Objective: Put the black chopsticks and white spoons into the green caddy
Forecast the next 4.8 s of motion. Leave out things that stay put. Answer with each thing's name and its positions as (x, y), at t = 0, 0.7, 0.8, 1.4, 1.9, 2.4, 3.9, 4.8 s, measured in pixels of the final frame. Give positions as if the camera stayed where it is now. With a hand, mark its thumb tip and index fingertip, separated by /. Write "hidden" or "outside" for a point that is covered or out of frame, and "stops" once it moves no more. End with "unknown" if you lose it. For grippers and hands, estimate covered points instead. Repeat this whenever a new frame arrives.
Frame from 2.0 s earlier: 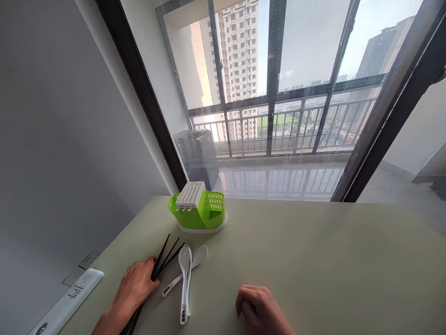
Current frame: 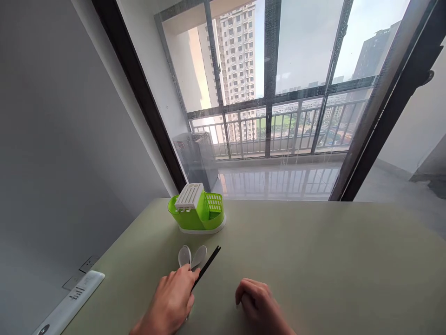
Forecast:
bunch of white spoons: (190, 258) (190, 258) (190, 258) (190, 258) (190, 258) (190, 258) (198, 281) (272, 279)
bunch of black chopsticks: (199, 275) (247, 272) (251, 271) (256, 272) (252, 305) stops
left hand: (188, 294)/(200, 285) (243, 305)/(244, 285) (250, 310)/(248, 280) (255, 302)/(253, 275) (232, 280)/(231, 263) (192, 276)/(178, 261) (192, 284)/(191, 284) (267, 278)/(269, 267)
right hand: (247, 296)/(240, 305) (259, 277)/(256, 260) (259, 275)/(257, 261) (268, 268)/(267, 260) (269, 267)/(266, 266) (269, 270)/(267, 275) (268, 271)/(267, 277) (280, 258)/(273, 243)

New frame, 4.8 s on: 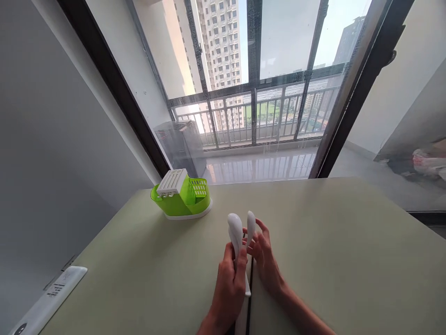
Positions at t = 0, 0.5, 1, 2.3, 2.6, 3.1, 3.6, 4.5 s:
bunch of white spoons: (240, 242) (275, 249) (285, 255) (286, 284) (286, 287) (284, 293) (284, 296) (286, 284)
left hand: (245, 250)/(249, 241) (281, 261)/(276, 252) (301, 286)/(291, 264) (292, 319)/(285, 286) (261, 271)/(263, 262) (218, 226)/(218, 229) (215, 225)/(215, 229) (152, 209)/(152, 208)
right hand: (258, 232)/(253, 220) (275, 234)/(277, 217) (274, 235)/(275, 225) (269, 251)/(261, 238) (270, 255)/(257, 244) (268, 261)/(254, 248) (265, 260)/(258, 254) (290, 226)/(286, 228)

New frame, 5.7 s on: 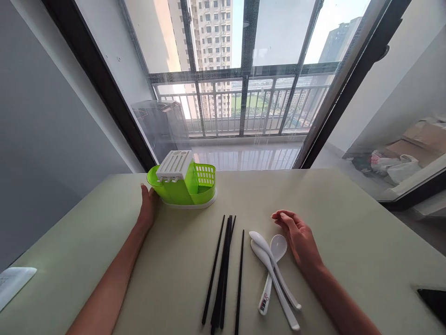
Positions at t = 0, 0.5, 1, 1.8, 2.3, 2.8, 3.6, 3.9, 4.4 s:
left hand: (142, 184)/(165, 178) (190, 191)/(202, 184) (215, 210)/(215, 189) (218, 218)/(221, 199) (219, 216)/(221, 199) (218, 215)/(220, 200) (227, 259)/(211, 264) (230, 267)/(210, 266) (231, 271)/(212, 267)
right hand: (282, 214)/(277, 215) (278, 215)/(273, 214) (275, 218)/(278, 200) (276, 218)/(283, 202) (277, 219)/(284, 201) (279, 222)/(284, 202) (283, 221)/(294, 203) (290, 219)/(299, 210) (288, 220)/(296, 210)

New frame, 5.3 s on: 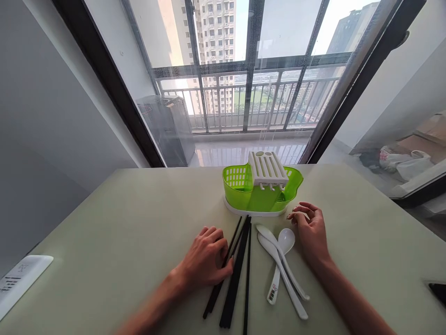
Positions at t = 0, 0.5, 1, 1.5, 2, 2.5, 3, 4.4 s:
pair of black chopsticks: (223, 267) (223, 266) (222, 266) (222, 249) (229, 234) (206, 220) (207, 217) (237, 164)
left hand: (229, 260)/(223, 260) (229, 256)/(223, 260) (228, 258)/(224, 258) (218, 252)/(218, 255) (224, 241)/(227, 237) (212, 229)/(215, 225) (213, 227)/(215, 223) (209, 228)/(215, 225)
right hand: (295, 213)/(301, 205) (295, 213)/(301, 205) (296, 213)/(301, 206) (296, 214)/(301, 207) (296, 215)/(300, 207) (296, 216)/(300, 208) (296, 211)/(296, 205) (234, 127)/(248, 138)

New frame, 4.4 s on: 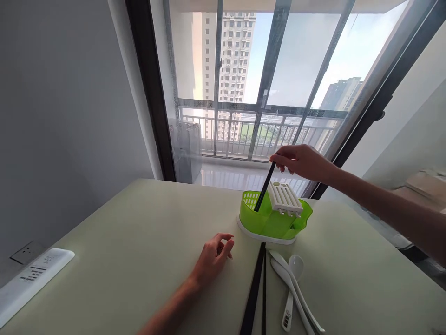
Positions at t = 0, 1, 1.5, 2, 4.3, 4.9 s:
pair of black chopsticks: hidden hidden (267, 280) (266, 278) (250, 270) (235, 262)
left hand: (234, 239)/(235, 239) (234, 238)/(236, 243) (235, 240)/(237, 244) (237, 242)/(237, 247) (238, 246)/(240, 268) (236, 254)/(241, 254)
right hand: (270, 157)/(276, 166) (259, 223)/(257, 222) (264, 322)/(272, 328) outside outside outside

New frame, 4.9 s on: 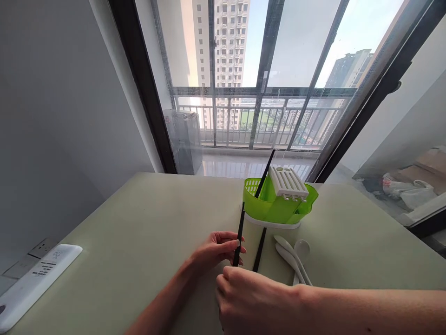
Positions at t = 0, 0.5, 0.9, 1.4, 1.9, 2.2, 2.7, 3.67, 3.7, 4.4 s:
pair of black chopsticks: (238, 249) (237, 252) (239, 255) (243, 255) (230, 244) (226, 231) (231, 226) (235, 226) (235, 226) (253, 173)
left hand: (238, 242)/(243, 242) (237, 244)/(240, 249) (240, 250)/(239, 258) (242, 260)/(235, 267) (228, 224)/(226, 233) (225, 218)/(229, 223) (234, 226)/(235, 228) (238, 243)/(238, 242) (238, 243)/(238, 242) (210, 211)/(215, 211)
right hand: (231, 325)/(246, 327) (231, 327)/(246, 328) (238, 306)/(252, 317) (239, 317)/(256, 326) (224, 255)/(224, 256) (224, 203)/(226, 191) (228, 205)/(233, 212) (236, 210)/(240, 218) (236, 210)/(240, 218) (279, 133)/(281, 144)

